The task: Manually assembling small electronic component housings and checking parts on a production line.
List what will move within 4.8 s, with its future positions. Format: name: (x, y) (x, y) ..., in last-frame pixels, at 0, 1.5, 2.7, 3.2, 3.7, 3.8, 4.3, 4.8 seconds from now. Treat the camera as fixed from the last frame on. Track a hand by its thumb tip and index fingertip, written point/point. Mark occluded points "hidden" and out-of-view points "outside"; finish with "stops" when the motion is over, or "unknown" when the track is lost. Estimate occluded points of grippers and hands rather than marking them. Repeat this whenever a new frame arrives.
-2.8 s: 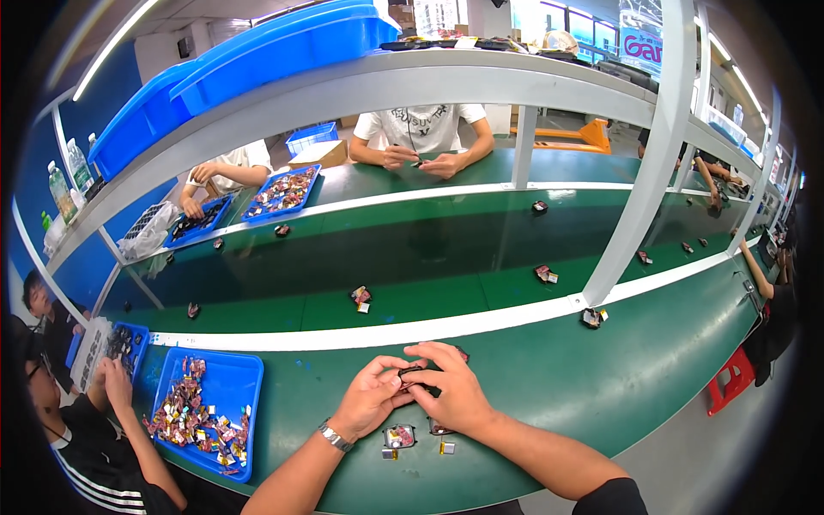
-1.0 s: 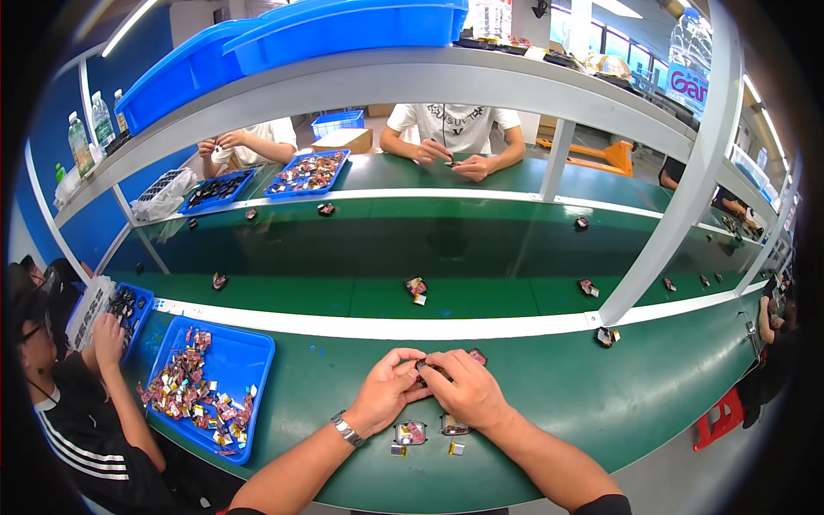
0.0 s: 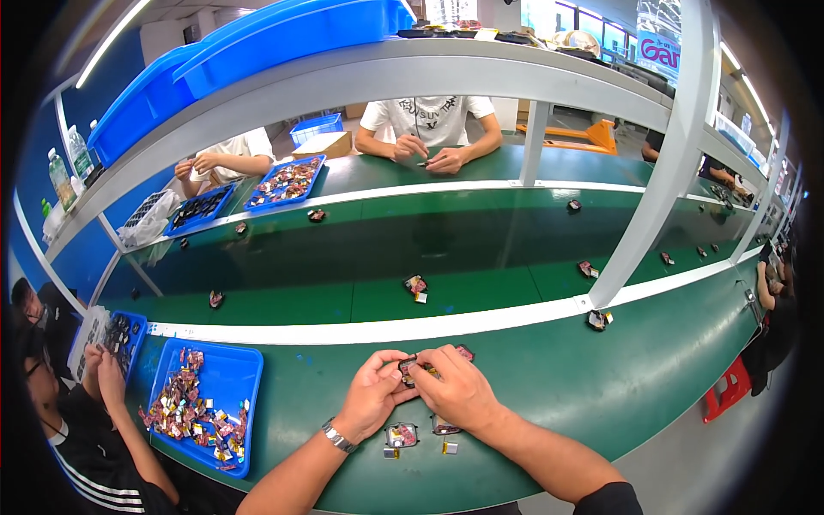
black housing with red circuit board and battery: (408, 372) (487, 287) (523, 284) stops
black housing with red circuit board and battery: (415, 285) (415, 285) (384, 385) (387, 382) (391, 384) (392, 384) (412, 385) (424, 384)
left hand: (400, 372)/(405, 357) (394, 360)/(400, 342) (402, 366)/(418, 351) (407, 371)/(418, 357) (414, 383)/(423, 357) (414, 383)/(423, 357) (409, 378)/(419, 361) (406, 379)/(418, 362)
right hand: (423, 379)/(417, 369) (482, 292)/(486, 278) (428, 379)/(421, 364) (429, 383)/(424, 373) (425, 381)/(425, 374) (424, 381)/(425, 375) (420, 387)/(420, 380) (421, 390)/(418, 381)

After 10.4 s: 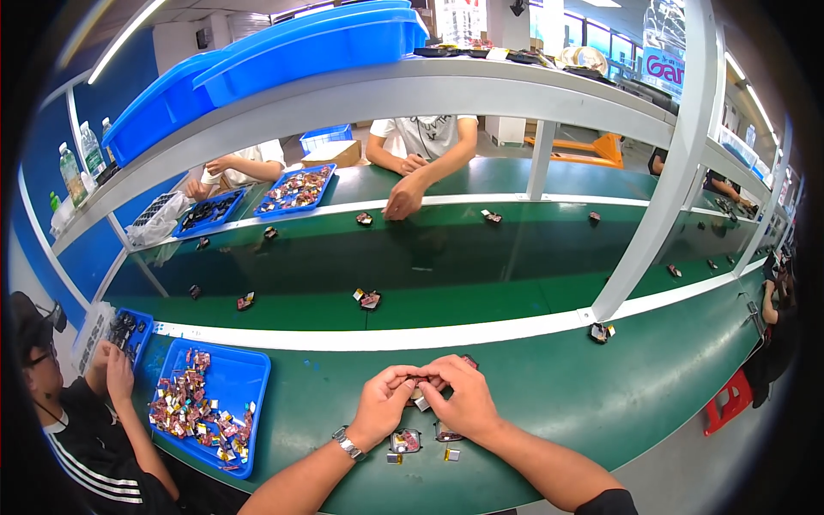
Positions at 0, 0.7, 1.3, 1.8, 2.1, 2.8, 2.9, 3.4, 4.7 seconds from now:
black housing with red circuit board and battery: (420, 384) (454, 343) (504, 292) stops
black housing with red circuit board and battery: (369, 300) (369, 300) (369, 300) (329, 346) (366, 410) (392, 385) (393, 385) (401, 390) (414, 386)
left hand: (413, 384)/(421, 373) (407, 377)/(408, 357) (406, 374)/(413, 366) (371, 347)/(384, 345) (406, 368)/(426, 373) (410, 380)/(422, 368) (411, 380)/(422, 367) (413, 392)/(425, 368) (407, 383)/(415, 369)
right hand: (425, 386)/(424, 373) (464, 333)/(462, 326) (405, 310)/(427, 291) (406, 338)/(418, 315) (431, 397)/(419, 366) (425, 398)/(424, 388) (426, 397)/(426, 389) (426, 396)/(425, 390) (418, 394)/(412, 381)

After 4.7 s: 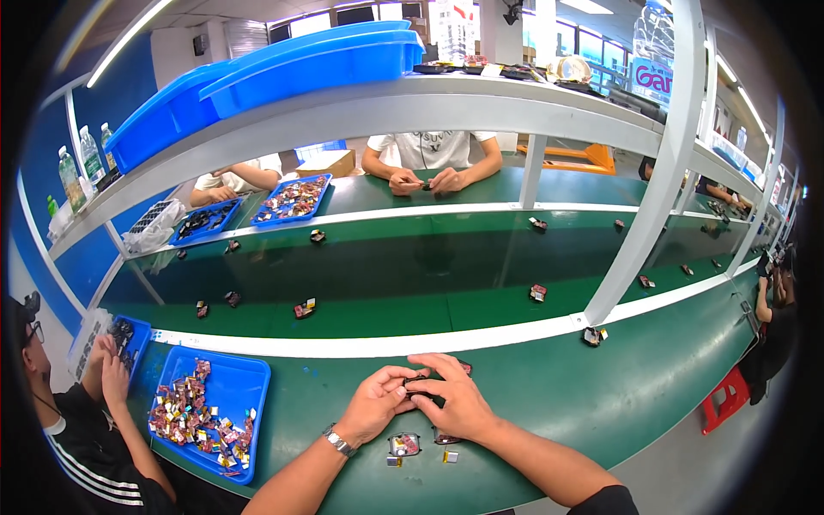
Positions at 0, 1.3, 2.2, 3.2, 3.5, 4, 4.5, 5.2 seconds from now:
black housing with red circuit board and battery: (416, 386) (412, 383) (414, 385) (411, 379) (410, 382) (477, 315) (509, 309) (509, 309)
black housing with red circuit board and battery: (304, 309) (304, 309) (304, 309) (304, 309) (304, 309) (304, 309) (304, 309) (385, 388)
left hand: (406, 388)/(413, 375) (404, 384)/(413, 370) (406, 385)/(415, 371) (399, 379)/(405, 367) (400, 378)/(405, 367) (393, 366)/(395, 352) (374, 353)/(380, 350) (397, 365)/(409, 352)
right hand: (417, 399)/(411, 386) (422, 391)/(418, 383) (422, 390)/(419, 381) (424, 400)/(412, 376) (413, 404)/(410, 374) (468, 324)/(469, 305) (396, 312)/(385, 283) (422, 379)/(423, 355)

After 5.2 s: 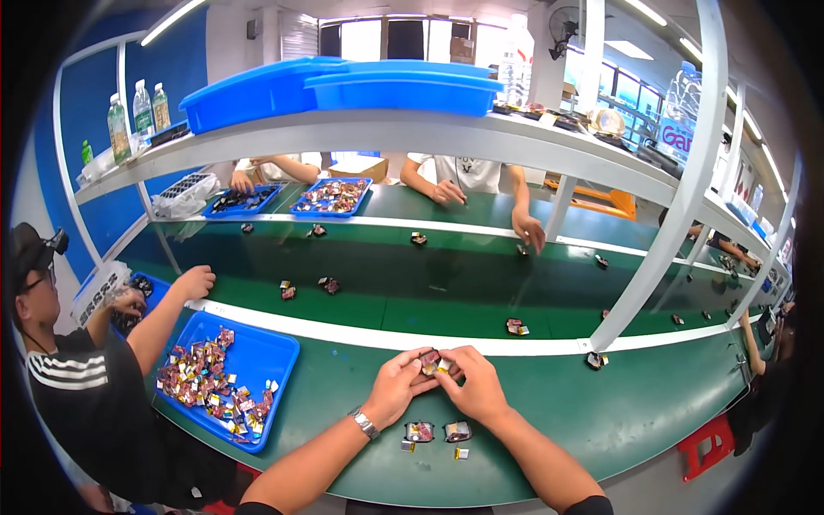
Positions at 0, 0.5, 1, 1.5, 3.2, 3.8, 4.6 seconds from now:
left hand: (418, 361)/(430, 351) (419, 370)/(431, 361) (421, 374)/(433, 365) (428, 384)/(436, 366) (420, 376)/(427, 366) stops
right hand: (440, 376)/(444, 354) (439, 380)/(435, 369) (439, 387)/(438, 378) (439, 386)/(441, 382) (432, 388)/(430, 376) (431, 389)/(426, 375) (436, 384)/(435, 372)

